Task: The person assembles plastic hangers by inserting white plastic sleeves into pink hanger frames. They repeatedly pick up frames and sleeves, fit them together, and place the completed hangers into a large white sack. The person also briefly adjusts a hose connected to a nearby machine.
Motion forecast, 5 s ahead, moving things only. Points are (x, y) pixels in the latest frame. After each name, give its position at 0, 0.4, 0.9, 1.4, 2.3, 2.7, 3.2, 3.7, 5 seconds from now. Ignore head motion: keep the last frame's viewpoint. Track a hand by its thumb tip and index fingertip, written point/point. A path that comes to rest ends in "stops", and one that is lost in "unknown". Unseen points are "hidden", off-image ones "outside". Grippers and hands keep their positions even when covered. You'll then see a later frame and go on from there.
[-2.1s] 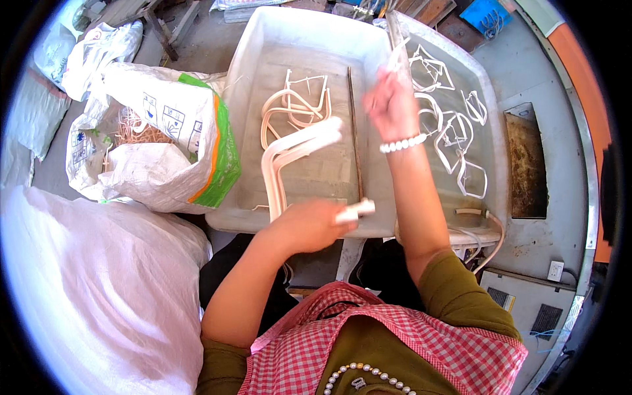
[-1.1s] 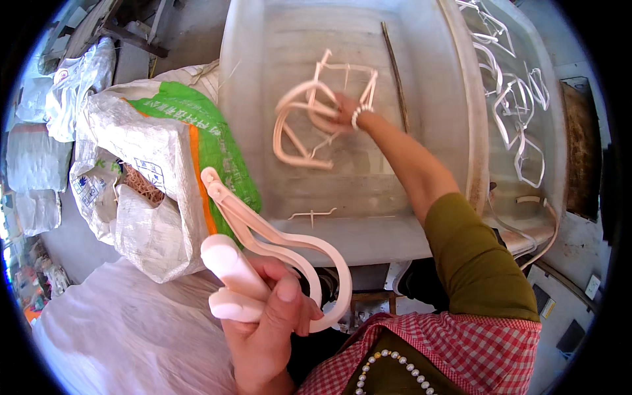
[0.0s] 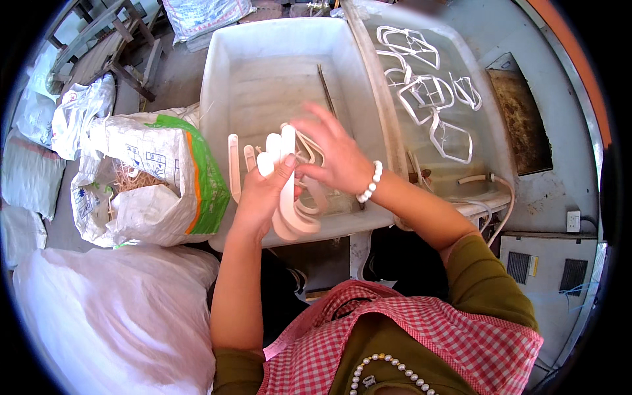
bunch of pink plastic hanger frames: (275, 183) (251, 176) (233, 174) (242, 176) (273, 179) (270, 176) (245, 184) (247, 180) (259, 186)
pink U-shaped plastic frame: (301, 163) (287, 144) (254, 184) (307, 192) hidden hidden hidden hidden hidden
pink U-shaped plastic frame: (282, 172) (282, 172) (282, 172) (282, 172) (282, 172) (282, 172) (282, 172) (285, 138) (262, 231)
thin plastic sprue: hidden hidden hidden hidden (308, 79) (316, 15) hidden hidden hidden
left hand: (291, 156)/(294, 160) (232, 144)/(243, 139) (241, 147)/(245, 142) (208, 141)/(243, 133) (308, 229)/(301, 201) (313, 209)/(304, 177) (241, 160)/(239, 161) (258, 164)/(252, 162) (267, 160)/(266, 149)
right hand: (302, 166)/(299, 127) (310, 173)/(298, 151) (385, 109)/(382, 106) (369, 103)/(345, 104) (298, 99)/(290, 106) (318, 27)/(300, 37) (275, 154)/(281, 145) (300, 182)/(300, 177) (394, 87)/(396, 86)

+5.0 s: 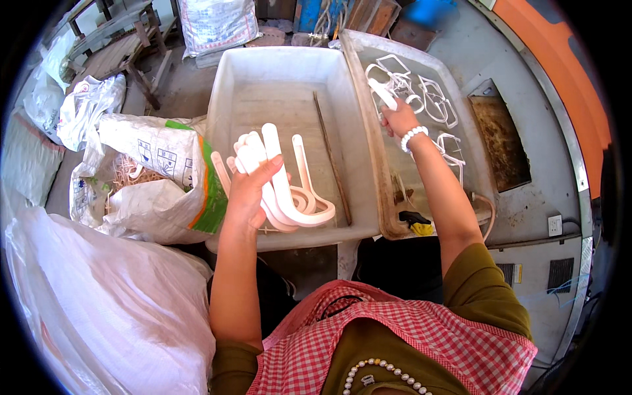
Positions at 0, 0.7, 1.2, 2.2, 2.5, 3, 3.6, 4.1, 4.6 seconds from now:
bunch of pink plastic hanger frames: (269, 183) (260, 183) (275, 174) (261, 186) (290, 213) (337, 264) (354, 259) (348, 289) (349, 304)
pink U-shaped plastic frame: (294, 183) (296, 169) hidden hidden hidden hidden hidden hidden hidden
thin plastic sprue: hidden (257, 110) (281, 128) hidden hidden hidden hidden hidden hidden
left hand: (279, 159)/(276, 153) (252, 159)/(256, 145) (319, 206)/(309, 167) (286, 166)/(279, 155) (304, 178)/(302, 174) (324, 243)/(324, 235) (288, 230)/(332, 231) (290, 297)/(353, 254) (329, 303)/(337, 264)
right hand: (382, 112)/(384, 111) (336, 130)/(324, 143) (285, 132)/(277, 117) (229, 117)/(228, 95) (293, 223)/(278, 188) (344, 270)/(330, 255) (377, 269)/(375, 267) (348, 286)/(346, 285) (347, 269)/(332, 254)

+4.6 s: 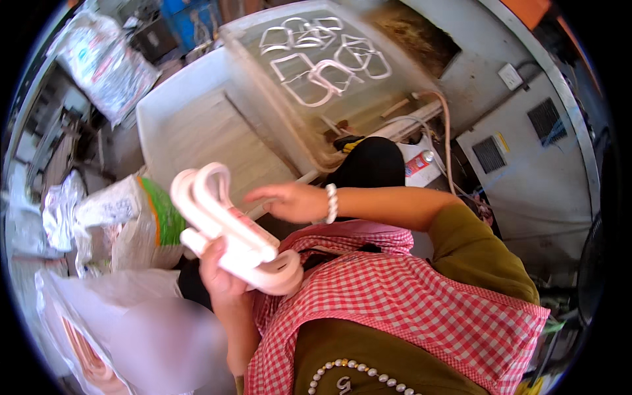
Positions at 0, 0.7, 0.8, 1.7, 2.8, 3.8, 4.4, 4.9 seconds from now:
bunch of pink plastic hanger frames: (235, 232) (244, 235) (244, 231) hidden (134, 394) (105, 394) hidden hidden
long wooden stick: (255, 133) (255, 133) (255, 133) (255, 133) (255, 133) (255, 133) (255, 133) (247, 118)
large white plastic sack: (118, 331) (118, 331) (118, 331) (109, 337) (120, 379) (100, 381) (100, 381) hidden
left hand: (223, 239)/(234, 208) (309, 247)/(312, 238) (308, 246)/(309, 236) outside outside outside (234, 201)/(229, 189) (241, 193)/(236, 185)
right hand: (264, 212)/(247, 205) (275, 249)/(259, 233) (272, 249)/(257, 233) outside (176, 368)/(166, 361) (121, 157)/(127, 150) (283, 176)/(285, 177) (270, 183)/(275, 182)

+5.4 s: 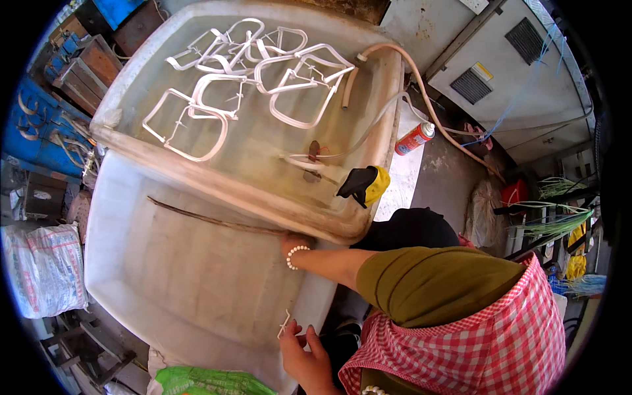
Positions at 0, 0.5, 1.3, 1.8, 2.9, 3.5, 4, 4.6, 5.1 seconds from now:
long wooden stick: (217, 221) (220, 215) (193, 240) hidden hidden hidden hidden hidden hidden
left hand: (309, 329)/(293, 323) (288, 324)/(276, 321) (347, 312)/(345, 302) (512, 125)/(497, 121) (476, 214)/(436, 188) (532, 43)/(516, 36) (548, 24)/(543, 23) (548, 27)/(546, 24) (548, 24)/(541, 18)
right hand: (284, 238)/(286, 237) (294, 231)/(299, 232) (364, 278)/(373, 263) (513, 192)/(509, 183) (571, 270)/(566, 269) (587, 165)/(582, 171) (589, 127)/(586, 133) unknown

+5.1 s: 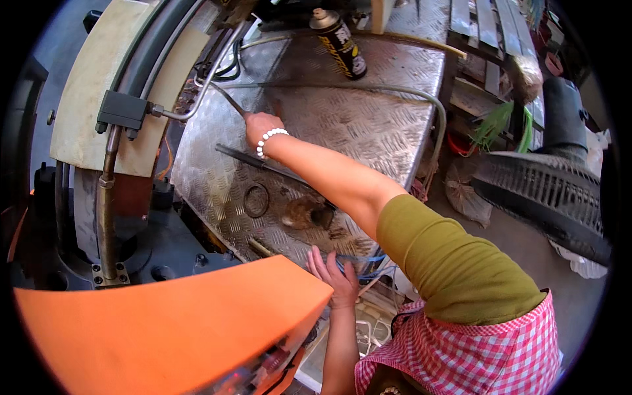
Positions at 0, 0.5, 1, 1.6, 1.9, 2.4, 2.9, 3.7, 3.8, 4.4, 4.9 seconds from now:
long wooden stick: (229, 100) (218, 96) (215, 96) (215, 98) (213, 97) (213, 98) (213, 95) (212, 95) (212, 94) (216, 95) (221, 95)
right hand: (252, 125)/(253, 124) (230, 114)/(231, 114) (224, 113)/(227, 114) (222, 114)/(224, 115) (219, 114)/(221, 114) (218, 115)/(219, 116) (222, 116)/(223, 112) (219, 119)/(218, 113) (218, 120)/(218, 111) (207, 124)/(208, 113) (235, 118)/(235, 118)

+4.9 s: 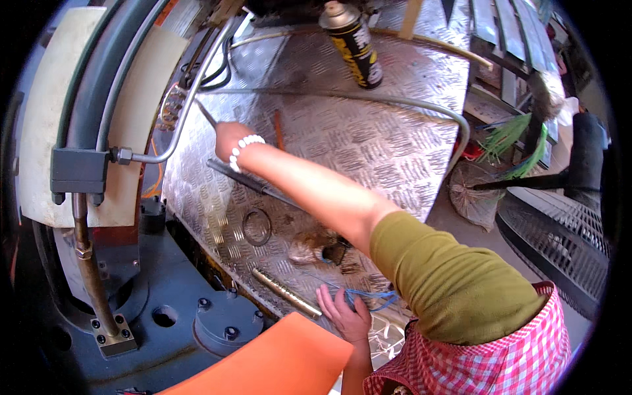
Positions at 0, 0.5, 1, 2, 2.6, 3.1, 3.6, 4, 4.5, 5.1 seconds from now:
long wooden stick: (206, 114) (305, 200) (411, 254) hidden (488, 287) (467, 314) (458, 315) (462, 302) (472, 274) (455, 263)
left hand: (358, 296)/(341, 289) (351, 294)/(336, 287) (354, 291)/(338, 283) (472, 344)/(470, 336) outside outside/(451, 390) outside/(441, 394) outside/(441, 391) (462, 388)/(446, 382) (471, 385)/(453, 383)
right hand: (225, 140)/(224, 139) (374, 271)/(373, 248) (483, 333)/(491, 323) (544, 284)/(545, 275) (532, 284)/(534, 274) (511, 304)/(513, 293) (501, 306)/(505, 295) (502, 295)/(505, 285) (506, 280)/(510, 271) (494, 270)/(497, 264)

